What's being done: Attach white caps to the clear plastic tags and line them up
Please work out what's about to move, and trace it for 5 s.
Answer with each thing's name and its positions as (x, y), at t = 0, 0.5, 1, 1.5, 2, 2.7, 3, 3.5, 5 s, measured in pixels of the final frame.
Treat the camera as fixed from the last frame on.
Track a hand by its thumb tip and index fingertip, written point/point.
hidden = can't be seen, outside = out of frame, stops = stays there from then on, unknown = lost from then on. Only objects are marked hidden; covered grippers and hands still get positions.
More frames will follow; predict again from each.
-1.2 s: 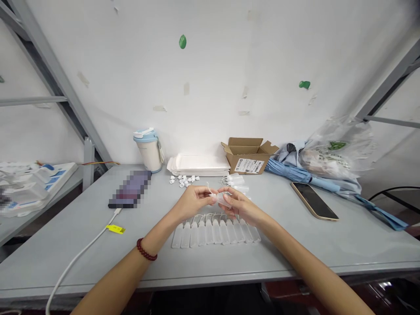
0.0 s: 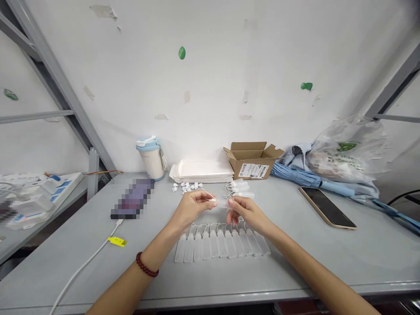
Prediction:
left hand: (220, 202)/(215, 201) (222, 204)/(218, 210) (219, 202)/(212, 215) (215, 199)/(210, 217) (220, 205)/(215, 217) (221, 204)/(216, 217) (222, 206)/(218, 213) (218, 200)/(215, 215) (224, 206)/(221, 213)
right hand: (227, 198)/(232, 211) (227, 198)/(233, 211) (227, 199)/(233, 213) (225, 205)/(228, 208) (228, 199)/(230, 210) (228, 203)/(229, 212) (228, 201)/(230, 211) (229, 205)/(226, 202) (233, 197)/(234, 207)

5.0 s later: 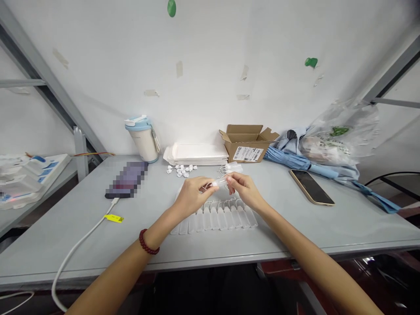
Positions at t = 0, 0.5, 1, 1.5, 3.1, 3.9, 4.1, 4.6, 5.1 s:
clear plastic dropper bottle: (221, 182) (221, 184) (227, 173) (236, 162) hidden hidden hidden hidden hidden
clear plastic dropper bottle: hidden hidden hidden (188, 194) (188, 194) (206, 187) (207, 187) (210, 184) (204, 178)
small white cap: (215, 184) (215, 187) (220, 174) (229, 161) hidden hidden hidden hidden hidden
left hand: (217, 186)/(214, 192) (217, 183)/(211, 200) (208, 180)/(202, 188) (183, 176)/(190, 176) (186, 178)/(191, 178) (197, 180)/(204, 178) (199, 182)/(206, 180) (196, 176)/(198, 172) (200, 176)/(201, 172)
right hand: (227, 177)/(227, 187) (225, 178)/(229, 189) (233, 169)/(234, 177) (242, 163)/(239, 158) (203, 189)/(197, 194) (208, 189)/(204, 191) (208, 189)/(204, 190) (212, 186)/(205, 189) (212, 189)/(207, 190)

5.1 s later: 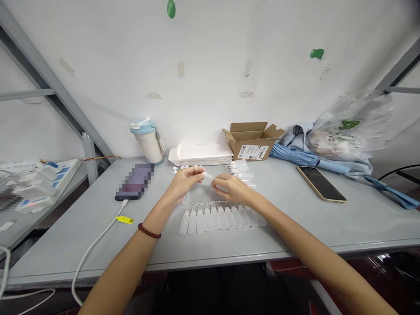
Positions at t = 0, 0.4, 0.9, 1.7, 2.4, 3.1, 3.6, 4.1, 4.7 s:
left hand: (205, 176)/(206, 173) (209, 179)/(210, 178) (210, 175)/(209, 176) (212, 176)/(212, 183) (212, 178)/(209, 181) (209, 172)/(207, 185) (213, 180)/(212, 179) (210, 172)/(208, 186) (212, 177)/(210, 188)
right hand: (218, 189)/(213, 191) (222, 183)/(219, 184) (223, 175)/(220, 174) (220, 171)/(219, 175) (215, 177)/(215, 181) (216, 179)/(214, 175) (219, 175)/(219, 181) (216, 177)/(216, 180) (218, 175)/(224, 185)

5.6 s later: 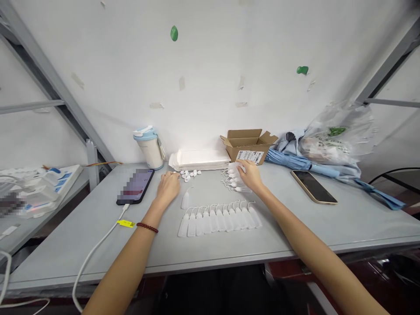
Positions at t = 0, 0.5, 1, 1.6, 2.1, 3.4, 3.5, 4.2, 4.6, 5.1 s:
clear plastic dropper bottle: (185, 200) (185, 200) (184, 200) (203, 186) (211, 185) (207, 191) (210, 188) stops
small white cap: hidden (180, 179) hidden hidden (207, 182) stops
left hand: (176, 180)/(180, 176) (179, 182)/(182, 181) (189, 192)/(172, 189) (206, 180)/(199, 188) (213, 183)/(213, 185) (207, 176)/(205, 169) (209, 177)/(206, 170) (211, 186)/(211, 182) stops
right hand: (239, 166)/(235, 162) (239, 168)/(236, 162) (235, 166)/(234, 161) (219, 179)/(217, 176) (212, 190)/(206, 177) (206, 198)/(203, 190) (207, 195)/(204, 185) (211, 192)/(209, 181) stops

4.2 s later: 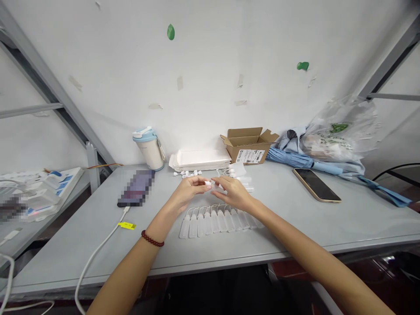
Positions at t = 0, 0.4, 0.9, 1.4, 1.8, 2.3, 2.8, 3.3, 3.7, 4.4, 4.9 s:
left hand: (212, 186)/(212, 182) (214, 188)/(213, 183) (211, 188)/(211, 182) (213, 182)/(206, 192) (213, 186)/(211, 192) (212, 181)/(206, 193) (212, 187)/(214, 188) (209, 177)/(206, 192) (211, 181)/(210, 190) stops
right hand: (212, 192)/(210, 182) (212, 192)/(210, 183) (212, 193)/(211, 183) (211, 193)/(210, 184) (212, 193)/(211, 183) (212, 191)/(212, 176) (214, 184)/(217, 190) (213, 184)/(213, 178) (218, 180)/(217, 184) (219, 176)/(218, 183) (218, 177)/(222, 187)

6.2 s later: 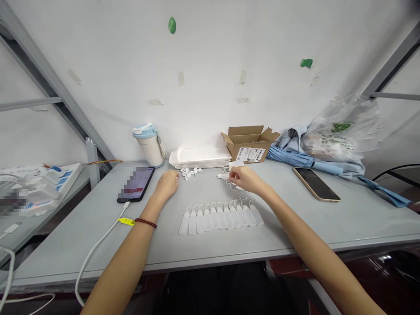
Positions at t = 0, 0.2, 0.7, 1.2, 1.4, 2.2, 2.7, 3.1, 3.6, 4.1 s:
clear plastic dropper bottle: (257, 215) (257, 215) (262, 213) (242, 187) (226, 184) (215, 189) (220, 186) (222, 183) (221, 183) (217, 182)
small white cap: hidden (190, 178) (199, 179) (202, 179) (206, 180) (214, 184) (215, 183) (214, 180) (212, 181) (209, 180)
left hand: (175, 178)/(180, 177) (188, 181)/(193, 177) (199, 182)/(202, 178) (205, 181)/(203, 177) (210, 182)/(206, 175) (215, 186)/(215, 183) (217, 184)/(216, 182) (216, 182)/(214, 178) (215, 182)/(212, 180) (213, 181)/(210, 180)
right hand: (231, 179)/(232, 181) (243, 194)/(250, 197) (253, 213)/(262, 211) (239, 184)/(241, 188) (225, 182)/(225, 185) (216, 193)/(219, 195) (219, 190)/(215, 191) (220, 188)/(219, 190) (220, 188)/(214, 179) (220, 183)/(219, 182)

